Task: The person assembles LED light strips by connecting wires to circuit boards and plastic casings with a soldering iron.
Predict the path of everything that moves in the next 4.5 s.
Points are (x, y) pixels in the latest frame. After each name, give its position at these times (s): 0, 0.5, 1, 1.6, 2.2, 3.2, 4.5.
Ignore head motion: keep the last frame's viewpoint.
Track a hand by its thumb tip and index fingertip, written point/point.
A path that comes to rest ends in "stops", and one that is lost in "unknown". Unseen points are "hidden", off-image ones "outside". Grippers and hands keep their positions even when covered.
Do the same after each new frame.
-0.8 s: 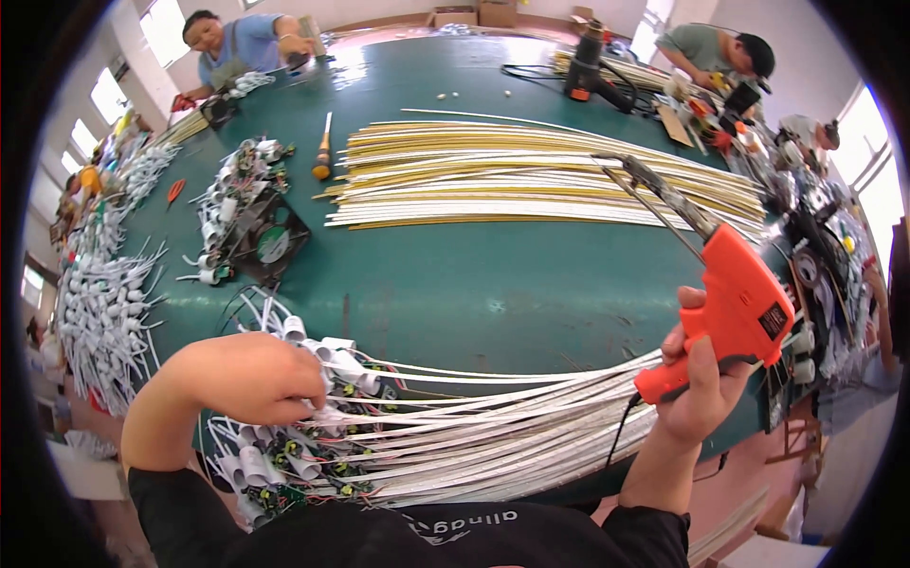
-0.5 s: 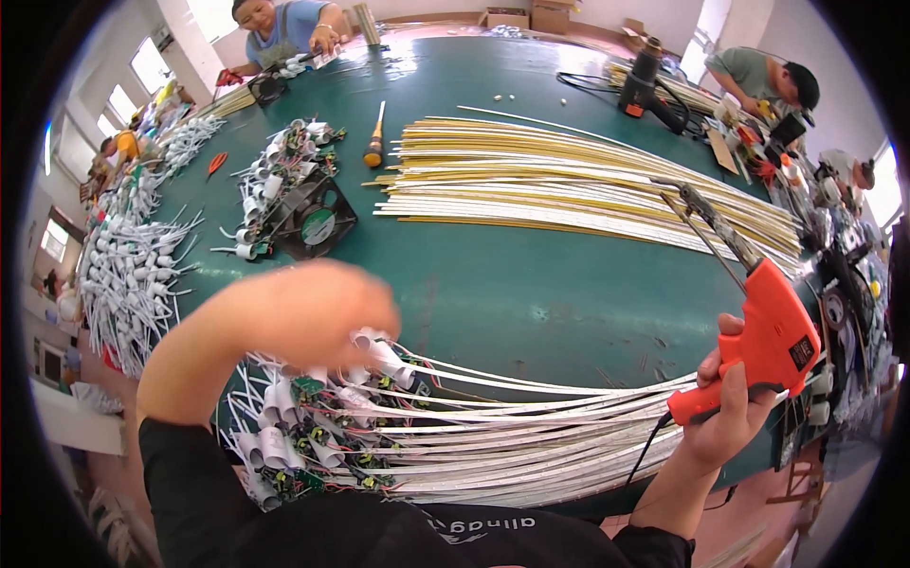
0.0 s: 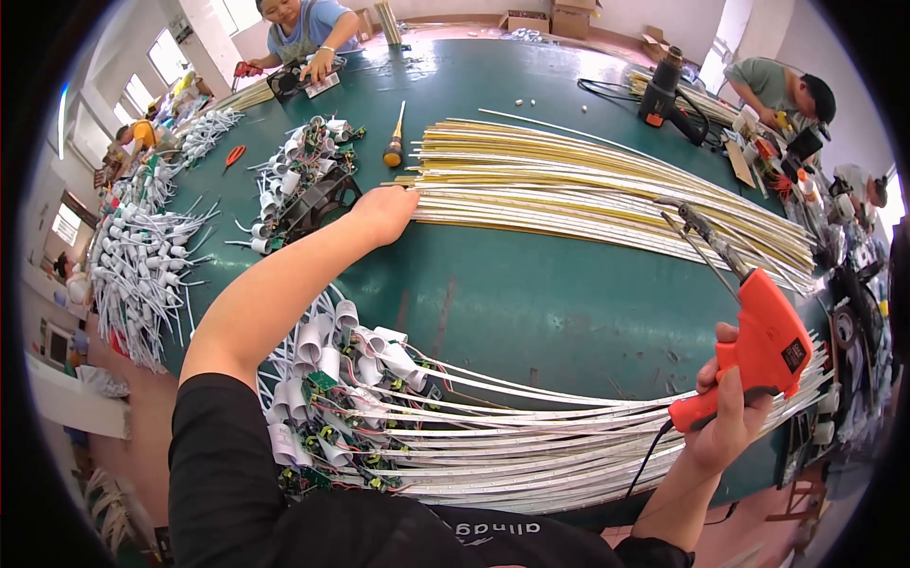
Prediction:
orange soldering gun: (765, 335) (764, 334) (766, 335) (766, 337) (759, 330) (742, 322) (684, 319)
white LED strip: hidden hidden (626, 236) (585, 306) (600, 318) (693, 319) (693, 319)
wired circuit board with white cap: hidden hidden hidden hidden hidden (278, 243) (328, 280)
left hand: (401, 210)/(403, 206) (413, 222)/(413, 218) (416, 216)/(421, 212) (422, 293)/(420, 287) (456, 293)/(447, 291) (273, 253)/(276, 241) (357, 252)/(365, 243)
right hand: (732, 371)/(750, 326) (730, 368)/(746, 326) (731, 370)/(750, 324) (736, 368)/(750, 324) (727, 364)/(740, 323) (714, 351)/(730, 313) (680, 357)/(658, 332)

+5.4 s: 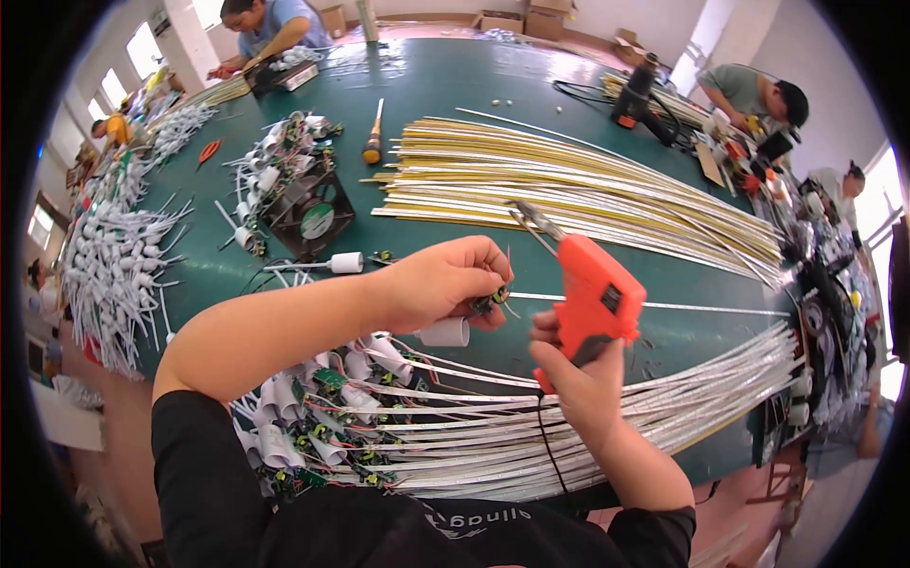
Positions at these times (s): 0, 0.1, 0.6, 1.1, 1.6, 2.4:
orange soldering gun: (594, 295) (583, 283) (605, 278) (605, 281) (621, 279) (577, 296)
wired circuit board with white cap: (458, 325) (472, 334) (468, 351) (456, 348) (461, 317) (400, 298)
left hand: (497, 284)/(507, 283) (517, 290)/(520, 290) (515, 311)/(516, 312) (522, 317)/(522, 324) (469, 311)/(465, 303) (414, 291)/(408, 291)
right hand: (537, 348)/(562, 305) (526, 335)/(557, 280) (539, 328)/(560, 293) (545, 321)/(556, 308) (557, 327)/(570, 302) (547, 355)/(551, 306)

